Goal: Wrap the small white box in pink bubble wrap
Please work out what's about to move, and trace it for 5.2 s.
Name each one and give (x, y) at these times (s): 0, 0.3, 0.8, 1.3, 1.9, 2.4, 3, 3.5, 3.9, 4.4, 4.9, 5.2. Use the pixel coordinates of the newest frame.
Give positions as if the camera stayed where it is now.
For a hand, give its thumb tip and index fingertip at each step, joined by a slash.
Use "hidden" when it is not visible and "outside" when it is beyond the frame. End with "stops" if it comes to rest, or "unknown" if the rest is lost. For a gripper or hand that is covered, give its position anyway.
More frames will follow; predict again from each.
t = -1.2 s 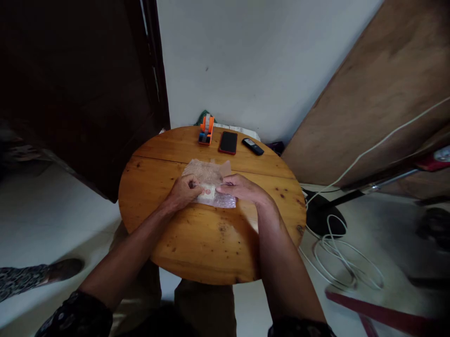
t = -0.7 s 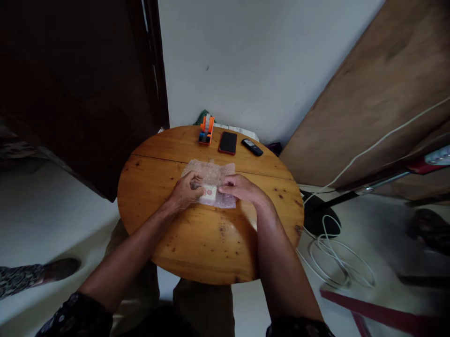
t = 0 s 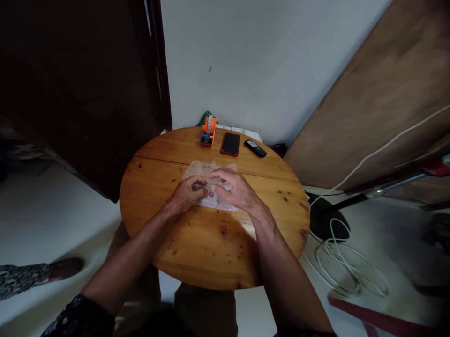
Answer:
pink bubble wrap sheet: (210, 183) (209, 183) (205, 184) (200, 182) (209, 180) (214, 181) (216, 186) (214, 185) (216, 184) (210, 179) stops
left hand: (208, 191)/(206, 186) (208, 190)/(207, 186) (186, 191)/(180, 184) (182, 190)/(173, 198) (198, 189)/(193, 192) (204, 207)/(212, 203) (207, 206)/(214, 202) (210, 203)/(214, 203) (211, 198)/(213, 201) (213, 199)/(214, 202) (209, 199)/(211, 197) (211, 193)/(209, 193)
right hand: (214, 187)/(207, 183) (207, 196)/(207, 196) (209, 194)/(200, 190) (211, 194)/(199, 193) (209, 194)/(201, 193) (216, 194)/(205, 179) (228, 195)/(235, 181) unknown

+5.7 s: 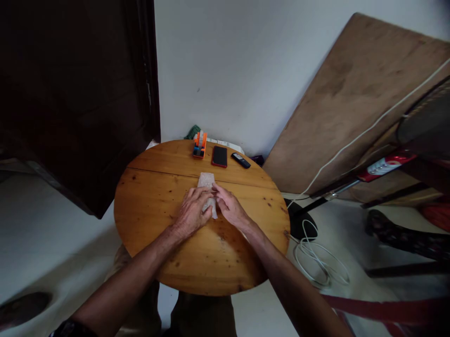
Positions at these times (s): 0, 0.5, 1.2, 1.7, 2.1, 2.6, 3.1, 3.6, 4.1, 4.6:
pink bubble wrap sheet: (207, 190) (208, 190) (209, 188) (209, 188) (207, 203) (207, 211) (206, 202) (205, 204) (204, 208) (203, 208)
left hand: (209, 206)/(214, 198) (209, 207)/(216, 202) (207, 207)/(215, 202) (205, 204)/(208, 200) (205, 205)/(199, 187) (198, 214)/(207, 199) (202, 205)/(202, 201) (206, 200)/(204, 194) (206, 205)/(202, 188) (204, 205)/(204, 189)
right hand: (217, 199)/(210, 185) (213, 184)/(216, 183) (209, 188)/(210, 183) (207, 191)/(209, 189) (212, 205)/(210, 204) (212, 215)/(206, 206) (208, 201)/(206, 203) (207, 209)/(204, 199) (215, 202)/(208, 194) (212, 196)/(207, 193)

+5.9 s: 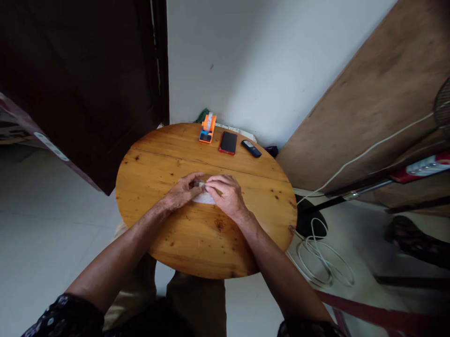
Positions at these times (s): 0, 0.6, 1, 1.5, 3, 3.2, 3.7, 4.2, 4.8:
left hand: (204, 189)/(205, 176) (202, 189)/(205, 180) (206, 190)/(205, 179) (193, 180)/(194, 169) (96, 225)/(100, 211) (80, 256)/(86, 244) (75, 262)/(84, 246) unknown
right hand: (207, 185)/(203, 188) (210, 195)/(203, 194) (223, 180)/(219, 181) (221, 178)/(220, 179) (221, 291)/(211, 282) (223, 295)/(215, 282) (216, 280)/(208, 271) (224, 271)/(217, 264) (236, 245)/(229, 238)

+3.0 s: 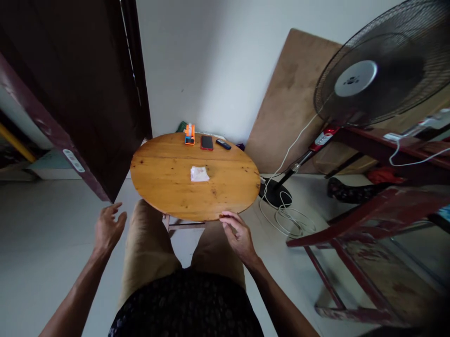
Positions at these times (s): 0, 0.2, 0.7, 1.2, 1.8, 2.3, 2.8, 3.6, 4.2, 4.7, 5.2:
left hand: (126, 213)/(124, 205) (112, 245)/(111, 240) (113, 246)/(113, 237) unknown
right hand: (225, 224)/(219, 222) (227, 223)/(221, 220) (221, 213)/(216, 212) (225, 212)/(220, 211) (228, 197)/(223, 196) (200, 163)/(201, 169) (200, 162)/(200, 166) (203, 170)/(202, 174) (208, 171)/(204, 174) (207, 166)/(202, 170) (209, 166)/(206, 164)

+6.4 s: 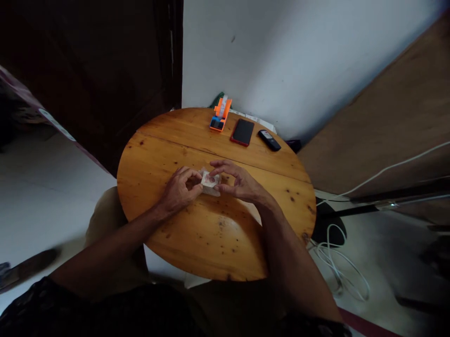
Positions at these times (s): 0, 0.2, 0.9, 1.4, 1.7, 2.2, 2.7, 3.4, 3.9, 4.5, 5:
pink bubble wrap sheet: (210, 183) (209, 184) (217, 184) (217, 183) (224, 183) (220, 183) (216, 180) (213, 182) (210, 172) (215, 173) (206, 184)
small white box: (210, 183) (209, 183) (211, 192) (205, 193) (205, 192) (207, 192) (208, 191) (209, 191) (212, 186) stops
left hand: (199, 184)/(201, 181) (199, 184)/(201, 181) (204, 184)/(197, 191) (205, 189)/(203, 183) (207, 189)/(199, 194) (209, 194)/(202, 185) (194, 177)/(194, 176) (194, 176)/(193, 175) (191, 162)/(191, 165) (195, 178)/(209, 173) (179, 216)/(192, 218)
right hand: (214, 188)/(210, 179) (210, 183)/(208, 181) (236, 155)/(235, 157) (245, 152)/(244, 154) (253, 149)/(250, 153) (236, 170)/(239, 152) (240, 154)/(246, 143) (231, 181)/(223, 182) (233, 174)/(224, 170) (237, 176)/(225, 175) (231, 181)/(222, 175)

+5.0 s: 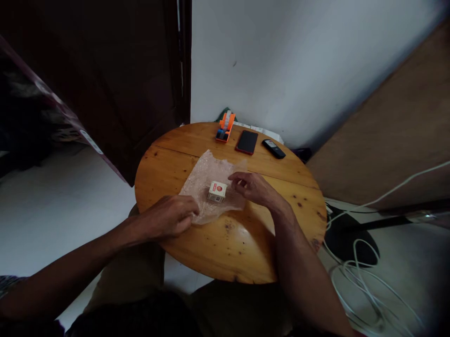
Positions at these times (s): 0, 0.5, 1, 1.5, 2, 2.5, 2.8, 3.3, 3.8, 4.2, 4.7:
small white box: (217, 192) (218, 192) (270, 190) (273, 190) (273, 190) (273, 190) (268, 190) (223, 180) (227, 184) (214, 187) (214, 187)
left hand: (188, 218)/(200, 220) (219, 215)/(214, 180) (225, 230)/(226, 196) unknown
right hand: (236, 187)/(227, 182) (221, 198)/(217, 188) (269, 192)/(275, 180) (205, 189)/(203, 188) (241, 190)/(243, 191) (240, 190)/(241, 188) (264, 192)/(273, 178) (221, 178)/(222, 173) (224, 183)/(228, 171) (214, 194)/(215, 175) (218, 195)/(215, 179)

